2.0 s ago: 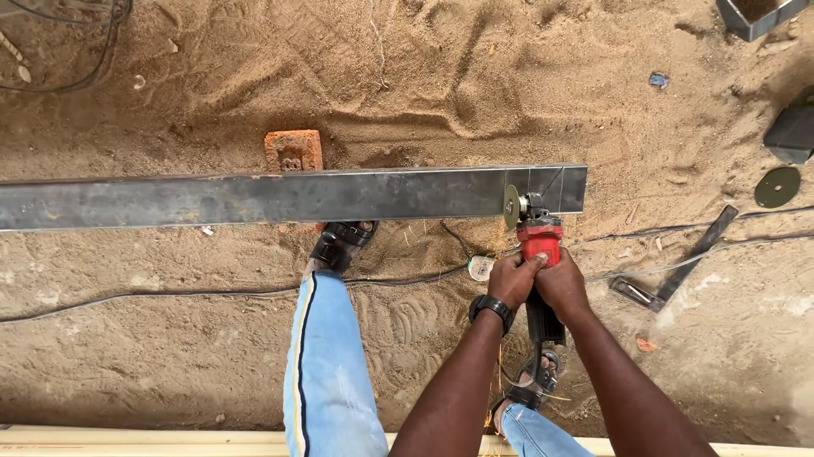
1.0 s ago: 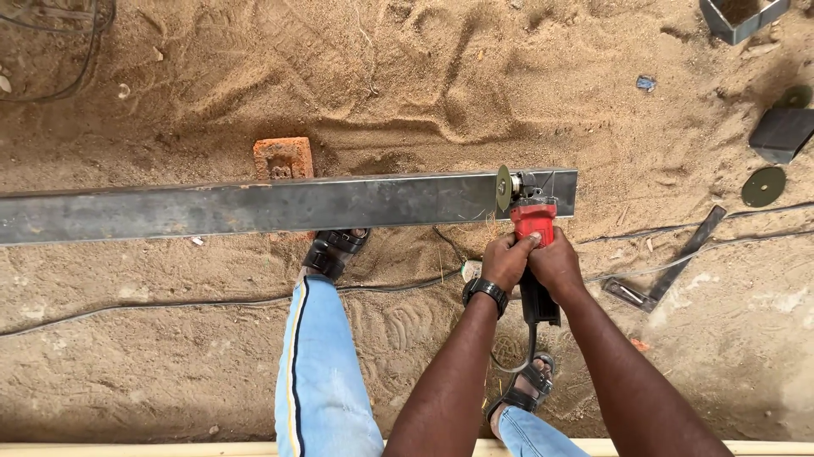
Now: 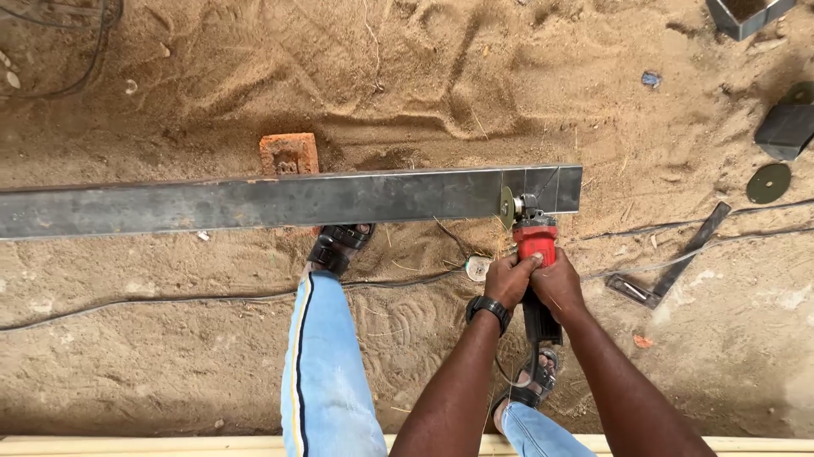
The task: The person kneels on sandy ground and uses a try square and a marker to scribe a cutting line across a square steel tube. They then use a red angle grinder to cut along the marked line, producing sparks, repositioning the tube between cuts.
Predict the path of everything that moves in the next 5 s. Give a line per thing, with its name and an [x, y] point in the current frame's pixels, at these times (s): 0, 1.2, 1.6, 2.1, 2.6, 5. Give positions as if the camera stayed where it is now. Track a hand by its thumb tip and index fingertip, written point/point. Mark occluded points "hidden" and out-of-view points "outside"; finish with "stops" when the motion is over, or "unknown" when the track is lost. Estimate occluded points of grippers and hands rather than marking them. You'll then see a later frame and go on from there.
square steel tube: [290, 203] [290, 203] [290, 203] [290, 203] [290, 203] [390, 251]
red angle grinder: [537, 249] [535, 236] [535, 233] [535, 233] [560, 231] hidden
left hand: [535, 260]/[535, 267] [534, 245]/[533, 250] [537, 243]/[532, 249] [533, 244]/[533, 253] [553, 243]/[545, 246] [458, 267]/[469, 226]
right hand: [532, 266]/[543, 259] [529, 251]/[540, 249] [527, 251]/[542, 242] [528, 253]/[543, 246] [543, 247]/[554, 241] outside

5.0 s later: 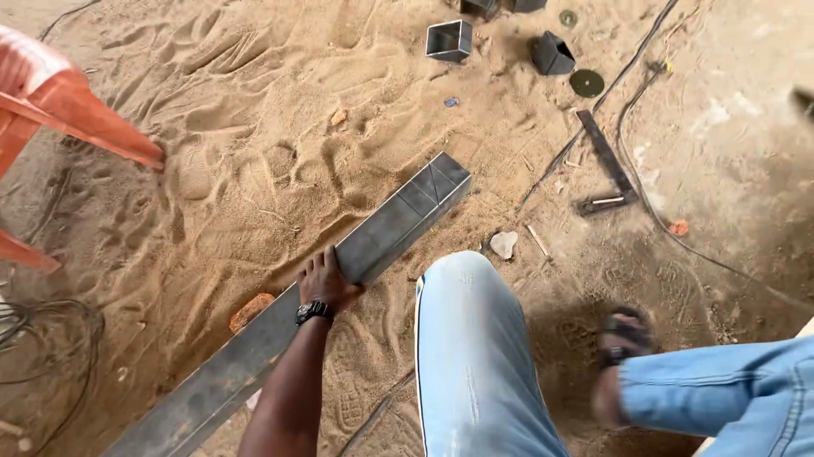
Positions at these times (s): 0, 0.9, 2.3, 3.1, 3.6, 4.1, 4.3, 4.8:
square steel tube: [282, 324] [276, 291] [270, 275] [261, 291] [241, 304] [285, 288] stops
red angle grinder: hidden [600, 278] [583, 261] stops
metal try square: [614, 169] [614, 169] [614, 169] [614, 169] [614, 169] [614, 169] [614, 169] [571, 181]
left hand: [364, 290]/[329, 244] [348, 278]/[309, 233] [269, 294]/[279, 271] [281, 303]/[289, 272] [273, 275]/[267, 291] [317, 256]/[314, 265] [359, 264]/[362, 271] [379, 293]/[375, 298]
right hand: [751, 314]/[761, 303] [590, 284]/[598, 285] [437, 168]/[437, 179] [483, 196]/[491, 201] [582, 297]/[602, 296] [516, 239]/[518, 241] [501, 236]/[506, 240] [562, 211]/[564, 214]

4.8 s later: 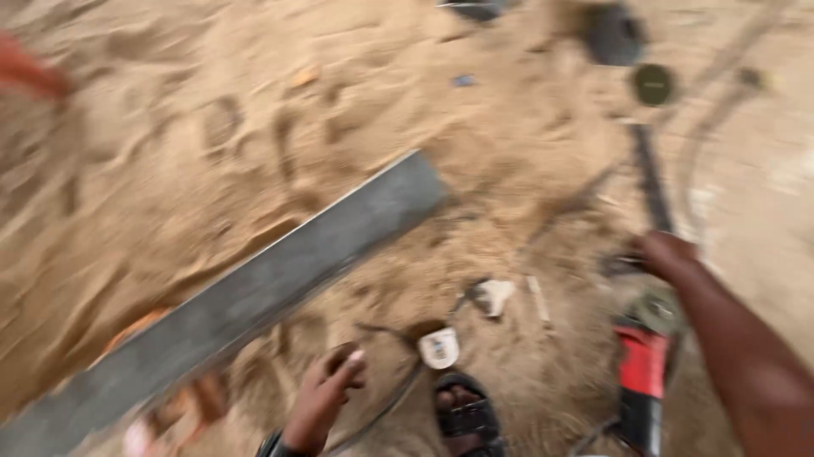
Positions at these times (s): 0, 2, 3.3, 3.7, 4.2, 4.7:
metal try square: [656, 216] [605, 215] [404, 257] [398, 256] stops
left hand: [354, 357]/[355, 349] [552, 348]/[549, 344] [359, 304]/[352, 296] stops
right hand: [633, 248]/[634, 252] [634, 262]/[638, 257] [486, 323]/[491, 300] [488, 329]/[493, 297] [500, 321]/[489, 294] [486, 318]/[475, 305]

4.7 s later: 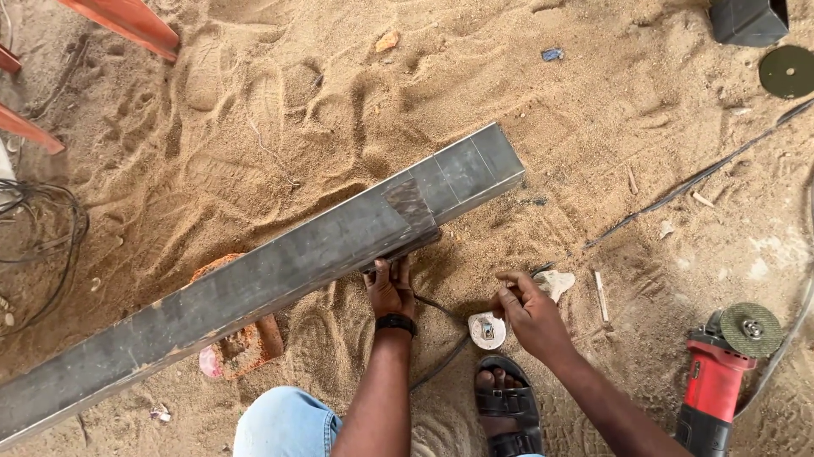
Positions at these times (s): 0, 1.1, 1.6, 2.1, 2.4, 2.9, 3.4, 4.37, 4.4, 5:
right hand: [503, 293]/[496, 280] [479, 299]/[483, 293] [461, 270]/[459, 271] [455, 259]/[457, 256] [448, 246]/[447, 241] [441, 244]/[440, 240] [469, 237]/[471, 236] [447, 236]/[448, 236] [446, 237]/[446, 236] [437, 237]/[437, 236]

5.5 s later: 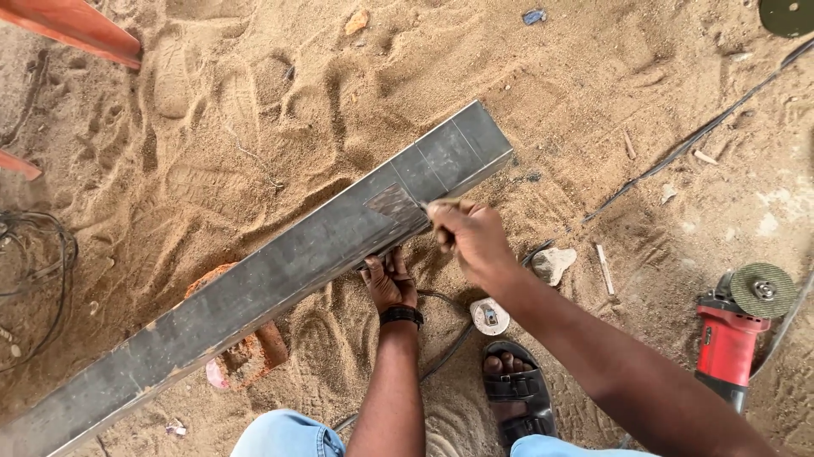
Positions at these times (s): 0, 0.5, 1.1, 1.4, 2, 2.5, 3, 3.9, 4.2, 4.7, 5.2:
metal try square: [401, 211] [403, 211] [405, 209] [409, 210] [415, 201] [438, 188] [427, 193] [430, 189] [429, 190] [421, 189] [410, 189]
thin white marker stick: [426, 207] [430, 211] [445, 244] [450, 256] [462, 217] [458, 207] [464, 204] [464, 205] [468, 204] [471, 202] hidden
left hand: [370, 257]/[370, 251] [371, 258]/[371, 251] [370, 257]/[369, 251] [370, 257]/[370, 251] [379, 252]/[380, 246] [398, 240]/[386, 243] [408, 234]/[391, 238] [397, 236]/[389, 236] [395, 240]/[386, 236] [394, 243]/[388, 242] [386, 241]/[383, 251]
right hand: [436, 213]/[436, 211] [436, 218]/[438, 215] [462, 245]/[461, 250] [454, 263]/[452, 255] [447, 232]/[455, 216] [441, 210]/[448, 206] [441, 209]/[449, 207] [446, 206]/[446, 205] [448, 206]/[449, 203] [446, 205]/[448, 202] [462, 211]/[460, 201]

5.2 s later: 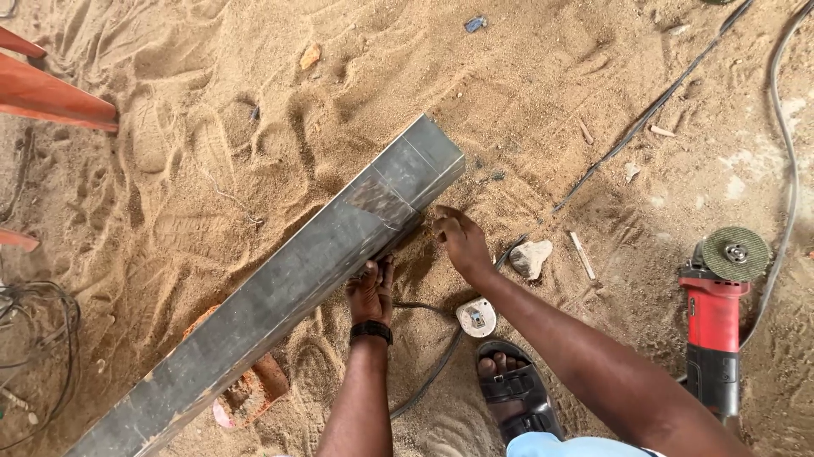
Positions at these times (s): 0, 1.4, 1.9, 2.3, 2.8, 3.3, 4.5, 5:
thin white marker stick: hidden [424, 218] [410, 204] [426, 217] [420, 204] [412, 190] hidden hidden
left hand: [373, 262]/[372, 273] [373, 261]/[372, 279] [371, 261]/[371, 270] [370, 260]/[371, 270] [373, 258]/[374, 263] [371, 258]/[370, 262] [371, 258]/[368, 261] [380, 252]/[378, 252]
right hand: [440, 221]/[437, 211] [424, 220]/[423, 217] [416, 209]/[416, 212] [431, 224]/[433, 224] [426, 217]/[424, 218] [416, 199]/[414, 200] [449, 230]/[442, 229] [441, 219]/[439, 210]

